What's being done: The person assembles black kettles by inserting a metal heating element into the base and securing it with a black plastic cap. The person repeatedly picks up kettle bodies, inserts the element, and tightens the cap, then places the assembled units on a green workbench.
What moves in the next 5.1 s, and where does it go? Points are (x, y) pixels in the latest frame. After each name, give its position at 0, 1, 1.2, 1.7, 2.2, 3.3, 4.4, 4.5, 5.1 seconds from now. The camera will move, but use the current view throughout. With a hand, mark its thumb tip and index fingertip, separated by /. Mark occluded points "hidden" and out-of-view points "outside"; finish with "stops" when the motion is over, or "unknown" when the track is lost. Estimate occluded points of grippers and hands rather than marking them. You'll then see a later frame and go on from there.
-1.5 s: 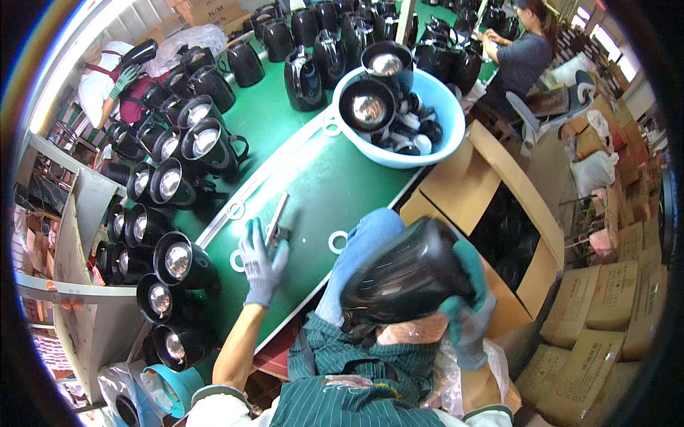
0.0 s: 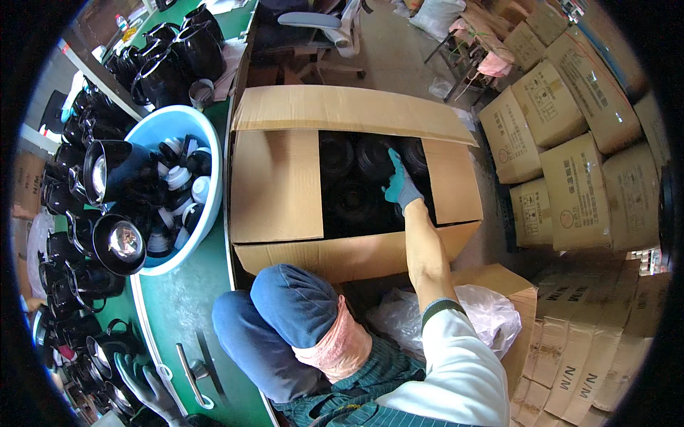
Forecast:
black kettle: hidden hidden hidden hidden hidden (126, 402) hidden hidden outside
stack of black plastic caps: (375, 157) (372, 155) (376, 154) (391, 186) (153, 307) hidden (166, 306) stops
black plastic cap: hidden hidden hidden hidden hidden hidden (148, 304) (152, 300) outside
left hand: (142, 371)/(118, 356) (323, 244)/(318, 195) (384, 179)/(376, 134) (398, 287)/(422, 262) (182, 343)/(142, 336) (164, 421)/(147, 419) unknown
right hand: (382, 172)/(390, 159) (395, 162)/(387, 165) (397, 161)/(386, 158) (417, 191)/(391, 175) (170, 269)/(178, 281) (173, 406)/(141, 405) (179, 324)/(123, 306) (185, 311)/(127, 303) outside/(176, 413)

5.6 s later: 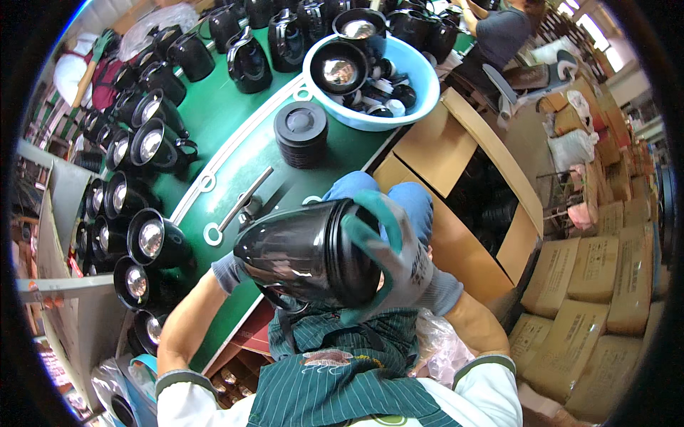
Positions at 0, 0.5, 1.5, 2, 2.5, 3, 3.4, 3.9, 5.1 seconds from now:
black kettle: (299, 254) (295, 259) (316, 251) (311, 249) (315, 250) (317, 252) (321, 259) (313, 265) (219, 114)
black plastic cap: (358, 254) (358, 258) (392, 240) (377, 241) (389, 252) (396, 252) (394, 268) (389, 276) hidden
left hand: (280, 246)/(298, 229) (288, 255)/(300, 235) (282, 229)/(287, 217) (301, 246)/(312, 229) (280, 230)/(285, 208) (282, 230)/(288, 212) (279, 243)/(293, 218) (289, 253)/(306, 233) (198, 117)/(197, 103)
right hand: (352, 317)/(355, 216) (342, 312)/(346, 230) (365, 263)/(388, 193) (381, 269)/(367, 188) (378, 279)/(381, 219) (368, 300)/(388, 221) (377, 314)/(403, 227) (384, 346)/(388, 267) (355, 242)/(331, 234)

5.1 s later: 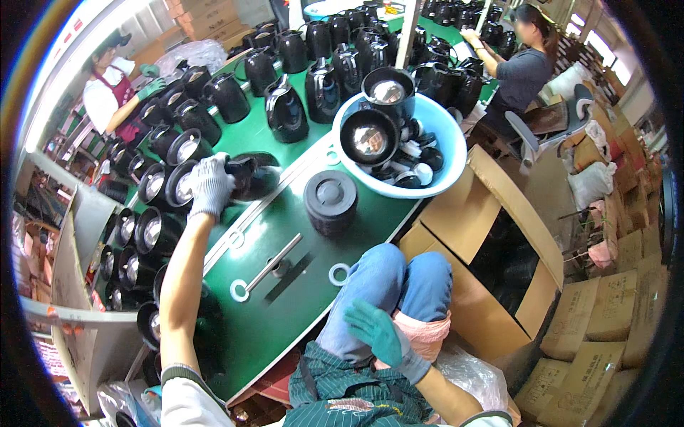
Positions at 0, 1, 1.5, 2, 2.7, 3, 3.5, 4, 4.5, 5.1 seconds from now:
black kettle: (248, 177) (259, 140) stops
black kettle: (369, 136) (391, 158) (391, 172) (362, 330) (303, 295) (292, 294) (282, 291) (292, 300) (274, 298) (286, 313)
black plastic cap: (330, 192) (330, 192) (330, 192) (330, 192) (330, 192) (330, 192) (330, 192) (330, 192) (330, 194) (320, 307)
left hand: (226, 177)/(225, 162) (303, 259)/(301, 239) (314, 274)/(315, 253) (326, 310)/(346, 295) (304, 307)/(309, 287) (306, 309)/(311, 288) (276, 301)/(279, 283) (256, 286)/(272, 271) (288, 302)/(291, 280) (299, 324)/(301, 291)
right hand: (379, 314)/(356, 303) (420, 150)/(424, 150) (432, 167)/(437, 158) (396, 288)/(379, 270) (357, 311)/(359, 293) (323, 362)/(300, 322) (323, 323)/(318, 300) (345, 313)/(338, 302) (329, 223)/(313, 172) (328, 359)/(302, 266)

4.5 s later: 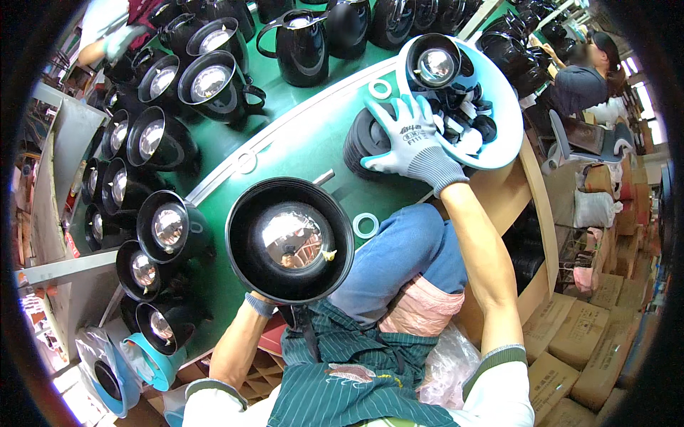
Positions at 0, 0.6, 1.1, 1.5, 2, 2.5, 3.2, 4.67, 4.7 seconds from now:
black kettle: (290, 241) (321, 273) (346, 302) (380, 302) (393, 303) (391, 305) (391, 307) (455, 315) (455, 313)
black plastic cap: (382, 131) (386, 283) (421, 327) (465, 320) (465, 313) hidden hidden hidden hidden
left hand: (306, 249)/(310, 220) (317, 278)/(326, 239) (325, 293)/(344, 256) (340, 289)/(355, 258) (328, 263)/(329, 243) (327, 252)/(333, 235) (326, 235)/(337, 228) (473, 388)/(509, 310) (472, 382)/(507, 314)
right hand: (372, 164)/(370, 101) (380, 346)/(387, 232) (401, 375)/(448, 308) (434, 364)/(481, 275) (446, 338)/(475, 274) (439, 373)/(483, 298) (438, 399)/(507, 348) (482, 296)/(469, 262) (483, 296)/(470, 262)

